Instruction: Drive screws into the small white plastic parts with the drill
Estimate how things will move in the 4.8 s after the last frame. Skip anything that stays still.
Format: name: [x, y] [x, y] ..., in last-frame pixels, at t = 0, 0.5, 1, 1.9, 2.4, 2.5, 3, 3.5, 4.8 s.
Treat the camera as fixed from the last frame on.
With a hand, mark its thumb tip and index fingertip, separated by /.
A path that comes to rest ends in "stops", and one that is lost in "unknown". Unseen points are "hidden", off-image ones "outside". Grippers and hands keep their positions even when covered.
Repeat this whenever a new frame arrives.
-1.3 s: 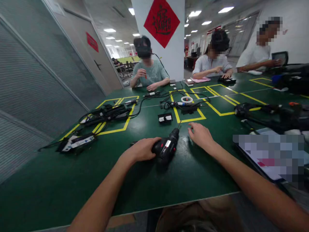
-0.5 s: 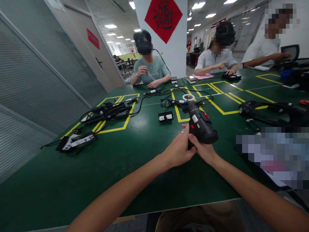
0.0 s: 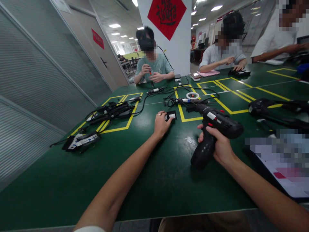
black cordless drill: [213, 127] [209, 128] [209, 128] [212, 127] [210, 129] [209, 129] [210, 128] [210, 128] [208, 131]
small black holder with white plastic parts: [169, 116] [169, 115] [170, 115] [171, 123] stops
left hand: [172, 117]/[169, 113] [170, 116]/[169, 115] [169, 115]/[170, 114] [171, 124]/[172, 123] stops
right hand: [208, 126]/[200, 127] [203, 129]/[197, 130] [202, 130]/[196, 131] [205, 128]/[200, 129] [203, 131]/[195, 132] [202, 131]/[194, 133] [202, 131]/[196, 132] [202, 131]/[196, 132] [200, 135]/[193, 136]

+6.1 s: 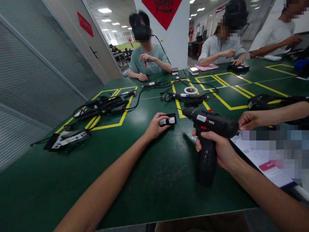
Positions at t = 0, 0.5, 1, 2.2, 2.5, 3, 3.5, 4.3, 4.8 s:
black cordless drill: [210, 129] [211, 128] [215, 135] [215, 136] [215, 139] [210, 128] [207, 121] [141, 127] [127, 134]
left hand: [169, 126]/[171, 119] [169, 126]/[171, 119] [169, 126]/[171, 119] [170, 125]/[172, 119] [170, 124]/[172, 119] [171, 116]/[174, 115] [171, 116]/[173, 114] unknown
right hand: [201, 133]/[194, 134] [202, 132]/[196, 134] [206, 140]/[198, 137] [203, 142]/[196, 136] [203, 145]/[196, 135] [194, 132]/[193, 134] [192, 125]/[191, 126] [161, 143]/[155, 109] [172, 112]/[174, 101]

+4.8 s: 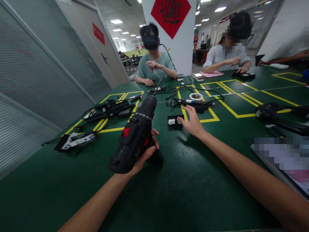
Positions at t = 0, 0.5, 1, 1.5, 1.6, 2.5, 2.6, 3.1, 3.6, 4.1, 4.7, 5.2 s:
black cordless drill: [137, 139] [142, 138] [144, 142] [149, 146] [149, 146] [149, 144] [149, 143] [154, 138] stops
left hand: [156, 147]/[154, 134] [156, 149]/[160, 138] [154, 156]/[158, 145] [159, 158]/[160, 150] [159, 159]/[160, 152] [159, 156]/[160, 150] [159, 156]/[160, 149] [165, 148]/[167, 146] [165, 147]/[167, 140] [164, 146]/[166, 142] stops
right hand: [179, 117]/[181, 107] [175, 121]/[177, 113] [178, 120]/[178, 112] [178, 121]/[178, 112] [178, 121]/[178, 113] [178, 121]/[177, 113] [178, 121]/[177, 113] [176, 118]/[175, 110] stops

